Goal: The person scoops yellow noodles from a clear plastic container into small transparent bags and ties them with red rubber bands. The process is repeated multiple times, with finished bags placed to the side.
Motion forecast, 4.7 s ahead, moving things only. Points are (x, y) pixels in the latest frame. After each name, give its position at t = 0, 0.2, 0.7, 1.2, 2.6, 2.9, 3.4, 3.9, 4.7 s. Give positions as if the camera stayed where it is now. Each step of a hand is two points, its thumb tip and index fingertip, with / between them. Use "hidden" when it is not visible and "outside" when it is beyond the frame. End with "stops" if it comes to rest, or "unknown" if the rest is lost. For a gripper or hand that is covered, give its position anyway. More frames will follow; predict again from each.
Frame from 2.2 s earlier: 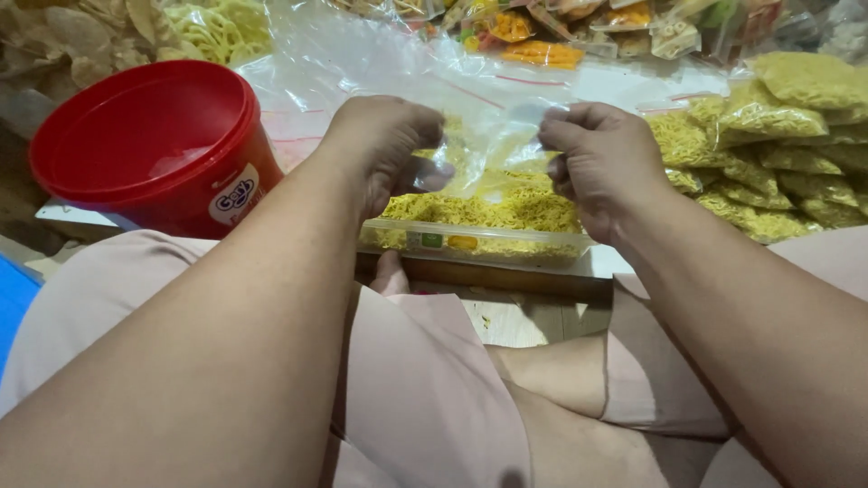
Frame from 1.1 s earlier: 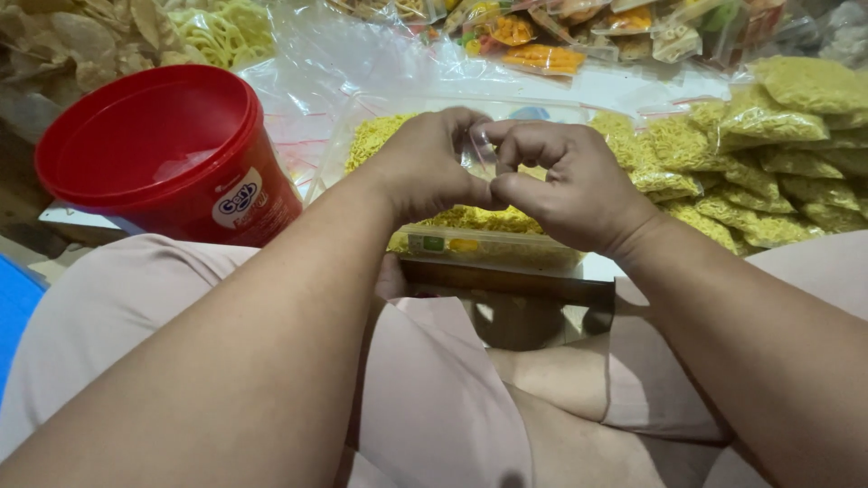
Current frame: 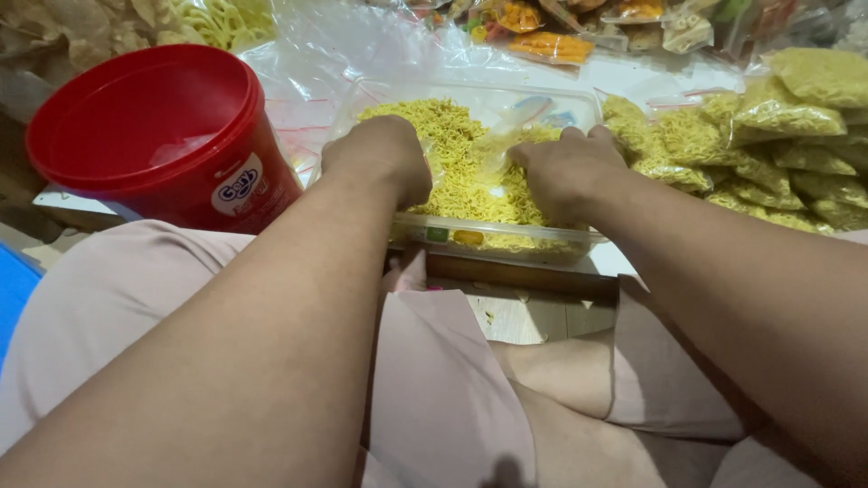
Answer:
small clear zip bag: (429, 160) (427, 169) (427, 176) (423, 174) (461, 156) (458, 137) (425, 132) (420, 145) (452, 131)
clear plastic scoop: (502, 153) (507, 155) (495, 148) (501, 158) (489, 149) (483, 140) (501, 159) (498, 163) (483, 138)
left hand: (402, 185)/(402, 174) (402, 193)/(399, 183) (402, 201)/(399, 191) (406, 198)/(401, 187) (465, 199)/(455, 146) (482, 174)/(467, 133) (418, 172)/(408, 129) (392, 159)/(398, 133) (471, 168)/(452, 128)
right hand: (539, 177)/(521, 171) (528, 194)/(524, 200) (532, 179)/(523, 182) (546, 185)/(536, 182) (503, 153)/(488, 154) (516, 133)/(469, 125) (538, 178)/(511, 172) (515, 185)/(502, 185) (505, 121)/(472, 117)

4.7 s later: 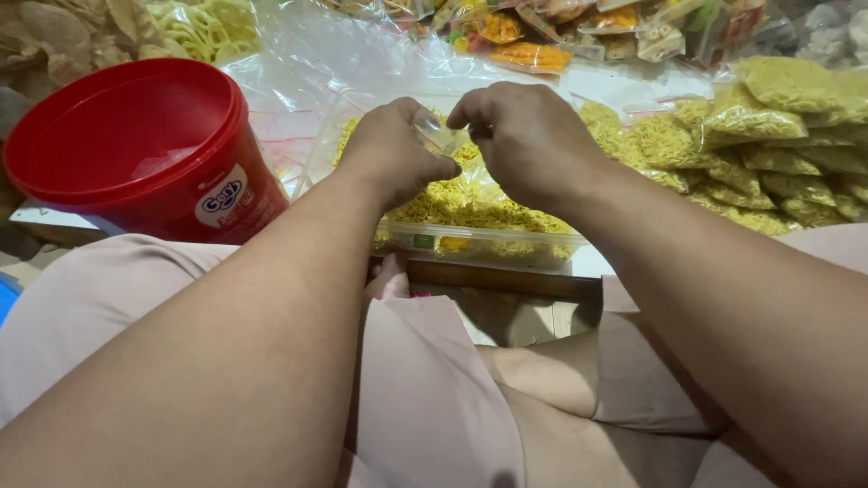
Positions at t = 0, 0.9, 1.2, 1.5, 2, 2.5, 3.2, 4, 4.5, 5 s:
small clear zip bag: (434, 137) (407, 135) (423, 162) (449, 159) (414, 172) (479, 203) (507, 167) (498, 172) (495, 186) (506, 186)
clear plastic scoop: (464, 144) (488, 164) (481, 170) (471, 158) (500, 167) stops
left hand: (454, 173)/(435, 134) (381, 153)/(399, 122) (395, 180)/(408, 157) (440, 187)/(441, 150) (431, 148)/(409, 114) (489, 175)/(497, 95) (488, 135)/(481, 125) (484, 133)/(477, 134) (496, 145)/(491, 143) (511, 149)/(500, 147)
right hand: (485, 127)/(453, 124) (501, 219)/(485, 214) (511, 180)/(499, 178) (478, 164)/(468, 155) (536, 122)/(517, 118) (507, 131)/(496, 136) (533, 104)/(527, 119) (522, 129)/(518, 131) (512, 138)/(509, 139) (514, 134)/(509, 138)

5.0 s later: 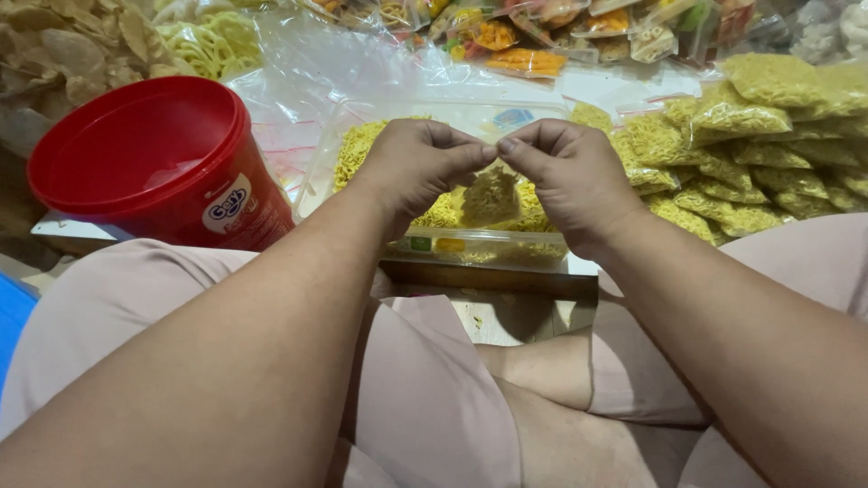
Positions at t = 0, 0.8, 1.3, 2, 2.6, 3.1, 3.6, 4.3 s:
small clear zip bag: (490, 190) (475, 169) (477, 173) (606, 129) stops
small clear zip bag: hidden hidden hidden hidden (481, 160) (454, 178) (477, 153) (438, 120)
left hand: (495, 155)/(486, 152) (493, 146)/(469, 156) (493, 143)/(450, 150) (470, 157)/(439, 160) (470, 129)/(431, 155) (462, 149)/(403, 137) (465, 176)/(462, 135) (456, 137)/(440, 85)
right hand: (497, 140)/(493, 144) (522, 108)/(523, 112) (454, 200)/(464, 136) (484, 209)/(502, 207) (508, 150)/(505, 122) (454, 172)/(465, 154) (506, 153)/(507, 149) (509, 133)/(499, 126)

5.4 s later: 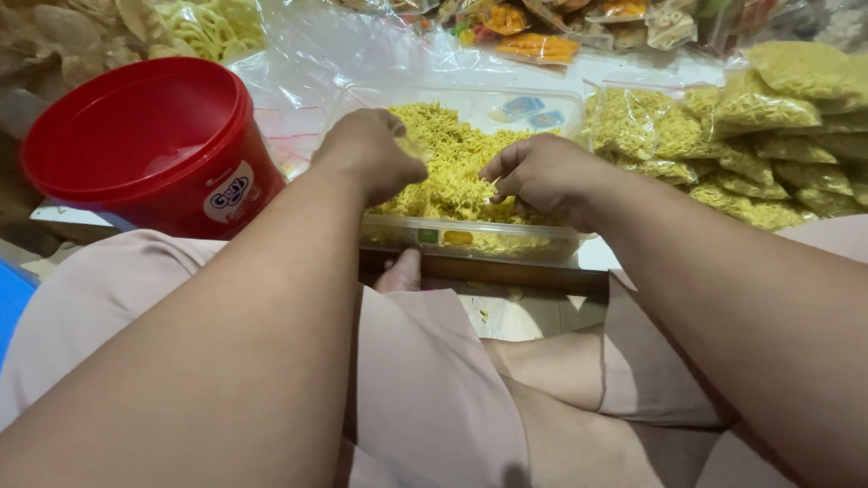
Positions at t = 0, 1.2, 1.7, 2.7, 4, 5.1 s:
small clear zip bag: (408, 145) (395, 136) (400, 147) (389, 156) (433, 141) (389, 146)
clear plastic scoop: (475, 190) (495, 162) (461, 178) (490, 137) (454, 129) (462, 192)
left hand: (436, 174)/(404, 145) (381, 165)/(383, 148) (380, 170)/(380, 165) (383, 133)/(378, 105) (449, 163)/(440, 127) (403, 163)/(394, 135)
right hand: (503, 189)/(487, 183) (533, 174)/(511, 161) (491, 189)/(483, 178) (538, 142)/(501, 130) (473, 119)/(439, 123) (486, 195)/(475, 190)

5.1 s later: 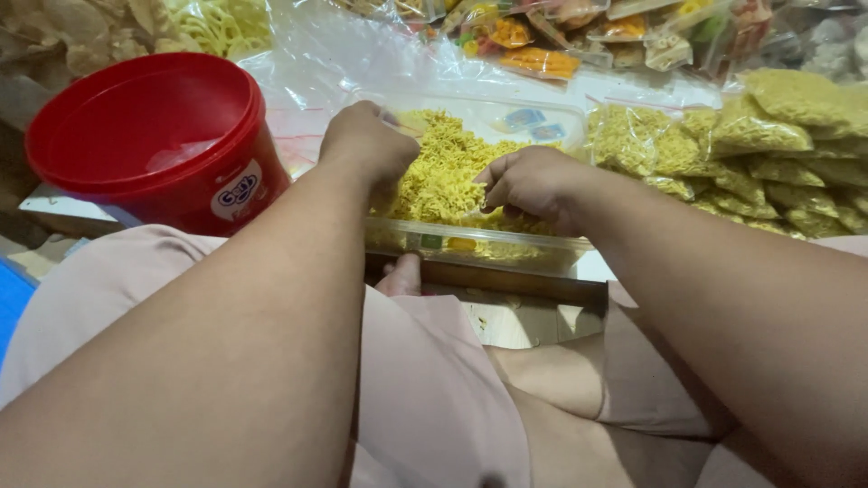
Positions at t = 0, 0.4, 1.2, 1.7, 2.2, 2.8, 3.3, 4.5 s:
small clear zip bag: (400, 149) (441, 170) (469, 165) (453, 157) (444, 156) (454, 154) (456, 158) (472, 183)
clear plastic scoop: (471, 197) (497, 145) (519, 151) (533, 154) (494, 198) (488, 128) (507, 139) hidden
left hand: (413, 166)/(405, 139) (432, 194)/(437, 164) (481, 187)/(469, 150) (464, 166)/(445, 131) (433, 173)/(433, 139) (459, 174)/(453, 134) (450, 178)/(448, 135) (503, 133)/(462, 145)
right hand: (492, 201)/(482, 196) (530, 154)/(518, 146) (507, 146)/(480, 148) (574, 151)/(546, 145) (528, 200)/(515, 197) (545, 119)/(513, 117) (556, 134)/(531, 133) (476, 180)/(488, 165)

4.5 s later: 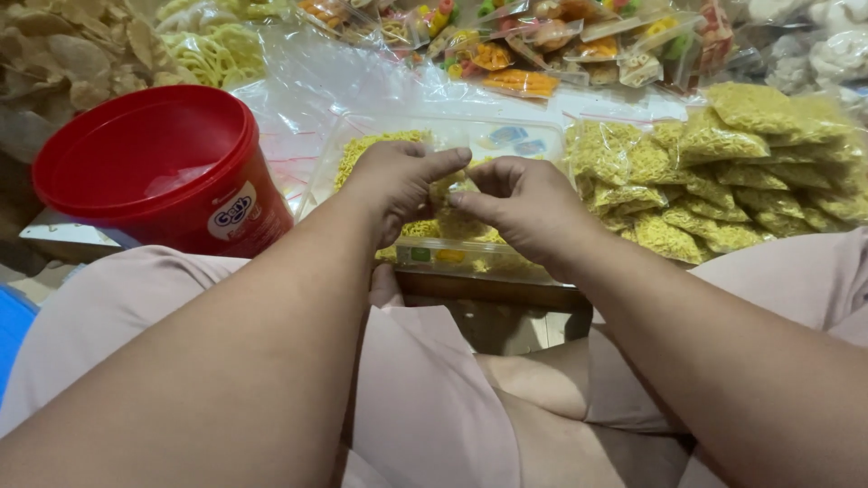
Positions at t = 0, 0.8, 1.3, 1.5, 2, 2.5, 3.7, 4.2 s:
small clear zip bag: (452, 201) (484, 203) (487, 200) (481, 193) (483, 181) (477, 185) (484, 202) (480, 205)
left hand: (477, 153)/(442, 165) (464, 170)/(451, 186) (459, 177)/(450, 197) (469, 154)/(451, 169) (477, 154)/(470, 149) (461, 144)/(463, 148) (489, 183)/(482, 165) (481, 181)/(480, 178)
right hand: (453, 198)/(465, 183) (482, 168)/(492, 187) (487, 175)/(497, 190) (483, 165)/(484, 175) (501, 155)/(500, 153) (508, 157)/(507, 155) (500, 175)/(499, 177) (500, 173)/(497, 176)

